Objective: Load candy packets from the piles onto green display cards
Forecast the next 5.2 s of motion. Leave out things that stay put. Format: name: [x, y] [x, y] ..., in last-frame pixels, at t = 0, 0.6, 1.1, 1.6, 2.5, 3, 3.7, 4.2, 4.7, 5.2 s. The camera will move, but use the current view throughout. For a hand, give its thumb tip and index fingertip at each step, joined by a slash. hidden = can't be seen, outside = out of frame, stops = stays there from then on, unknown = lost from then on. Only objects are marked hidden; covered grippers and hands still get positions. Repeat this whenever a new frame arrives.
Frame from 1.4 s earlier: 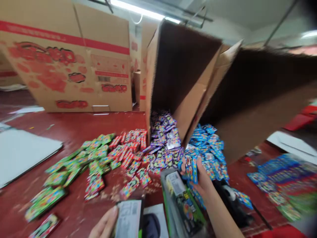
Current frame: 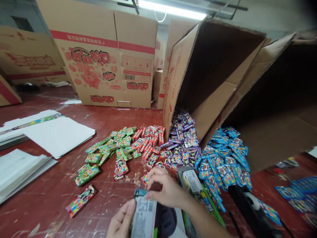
green display card pouch: [145, 218] [143, 217] [142, 216] [140, 228] [102, 235] [135, 222] [144, 231] [133, 227] [142, 228] [135, 232]
purple candy packet: [167, 144] [164, 144] [166, 171] [156, 180] [122, 180] [161, 174] [141, 198] hidden hidden hidden
red candy packet: [146, 178] [146, 178] [146, 178] [146, 178] [146, 178] [146, 178] [146, 178] [149, 178] [142, 181] [132, 195]
right hand: [144, 199]/[145, 194] [165, 147]/[163, 145] [168, 169]/[166, 171] [152, 179]/[152, 173] [124, 190]/[129, 177] [166, 174]/[162, 170] [143, 207]/[142, 198] [147, 185]/[149, 167] [145, 179]/[137, 171] [137, 201]/[132, 196]

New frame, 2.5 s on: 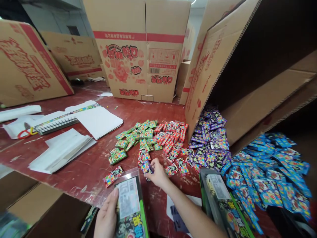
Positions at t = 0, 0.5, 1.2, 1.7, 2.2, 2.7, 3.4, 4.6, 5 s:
green display card pouch: [131, 208] [159, 207] [167, 219] [156, 211] [165, 215] [159, 216] [139, 211] [160, 232] [159, 231]
purple candy packet: [146, 167] [186, 171] [165, 188] hidden hidden hidden hidden hidden hidden
red candy packet: [171, 170] [171, 170] [171, 170] [169, 171] [167, 172] [155, 182] hidden hidden hidden
green candy packet: [118, 157] [118, 157] [118, 157] [118, 157] [118, 157] [118, 157] [133, 159] [165, 188] [163, 183]
left hand: [122, 190]/[124, 188] [153, 184]/[154, 179] [162, 198]/[164, 191] [150, 191]/[151, 188] [158, 193]/[161, 189] [154, 195]/[158, 190] [130, 201]/[136, 197] [156, 203]/[158, 196] [154, 204]/[157, 196]
right hand: [147, 176]/[152, 165] [192, 171]/[186, 166] [167, 197]/[166, 188] [168, 177]/[171, 160] [171, 171]/[163, 162] [161, 189]/[157, 184] [134, 161]/[132, 157] [173, 185]/[172, 184] [171, 183]/[169, 177]

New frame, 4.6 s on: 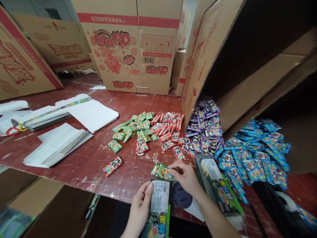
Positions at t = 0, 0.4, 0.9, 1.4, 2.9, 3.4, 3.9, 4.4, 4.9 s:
green display card pouch: [158, 208] [159, 208] [167, 211] [166, 212] [150, 209] [150, 209] [144, 191] [144, 188] [144, 188]
green candy packet: [163, 172] [160, 168] [178, 181] [173, 185] hidden hidden hidden hidden hidden
dark round plastic weight: [181, 196] [181, 196] [181, 196] [181, 196] [181, 196] [181, 196] [182, 195] [177, 185] [182, 175]
blank white backing sheet: [192, 206] [192, 206] [192, 206] [192, 206] [192, 206] [192, 206] [192, 206] [173, 178] [179, 195]
left hand: [154, 185]/[157, 180] [152, 186]/[155, 180] [163, 192]/[167, 185] [162, 190]/[165, 183] [149, 187]/[146, 183] [152, 189]/[151, 188] [139, 159]/[139, 159] [169, 197]/[171, 181] [172, 197]/[174, 180]
right hand: [170, 169]/[169, 168] [168, 167]/[166, 162] [176, 180]/[169, 174] [169, 178]/[164, 181] [156, 185]/[156, 183] [157, 186]/[155, 186] [193, 189]/[184, 177] [175, 191]/[172, 177] [177, 177]/[175, 170]

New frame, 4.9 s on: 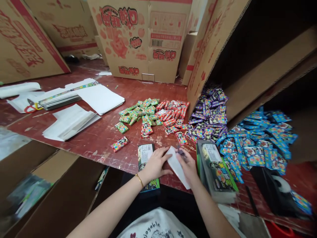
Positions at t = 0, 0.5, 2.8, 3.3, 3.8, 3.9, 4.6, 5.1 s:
blank white backing sheet: [178, 168] [162, 152] hidden hidden hidden hidden hidden hidden
sheet of oval stickers: hidden hidden [59, 129] [59, 128] [112, 134] [136, 146] [163, 157] [167, 159]
left hand: [172, 171]/[174, 157] [163, 152]/[162, 149] [69, 133]/[67, 133] [66, 129]/[64, 128] [95, 142]/[103, 137] [118, 151]/[121, 142] [154, 159]/[153, 146] [157, 147]/[154, 136]

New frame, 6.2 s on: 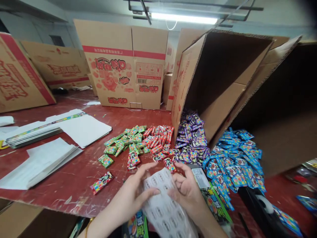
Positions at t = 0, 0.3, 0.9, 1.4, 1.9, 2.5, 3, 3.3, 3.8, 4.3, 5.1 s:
sheet of oval stickers: [167, 206] [158, 211] [169, 193] [164, 200] [161, 205] [161, 211] [161, 221] [162, 222] [163, 219] [162, 217] [151, 200]
left hand: [158, 189]/[157, 164] [161, 197]/[164, 166] [161, 190]/[163, 181] [163, 185]/[162, 187] [153, 175]/[146, 188] [156, 181]/[156, 186] [154, 191]/[148, 201] [151, 192]/[148, 197] [148, 187]/[143, 196] [149, 189]/[142, 197] [147, 178]/[143, 184]
right hand: [171, 191]/[176, 166] [170, 199]/[167, 188] [180, 182]/[178, 180] [175, 181]/[176, 186] [176, 173]/[176, 184] [173, 181]/[172, 186] [176, 187]/[180, 201] [177, 191]/[177, 197] [178, 187]/[181, 199] [179, 189]/[183, 202] [175, 200]/[171, 184]

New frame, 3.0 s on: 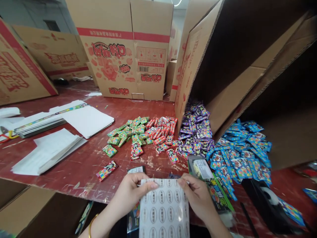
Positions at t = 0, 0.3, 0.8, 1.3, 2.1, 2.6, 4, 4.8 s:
dark round plastic weight: hidden [176, 177] [176, 177] [176, 177] [176, 183] [176, 192] [171, 184] [170, 185]
sheet of oval stickers: [164, 210] [165, 211] [166, 209] [165, 206] [153, 191] [170, 198] stops
left hand: [157, 183]/[151, 191] [154, 184]/[151, 187] [151, 179]/[145, 187] [151, 180]/[145, 187] [149, 169]/[145, 174] [167, 172]/[164, 174] [163, 171]/[160, 172] [162, 171]/[161, 173]
right hand: [179, 179]/[183, 192] [180, 183]/[180, 188] [182, 179]/[184, 190] [182, 180]/[185, 192] [177, 189]/[173, 175] [182, 202]/[174, 185] [178, 177]/[176, 170] [172, 194]/[170, 182]

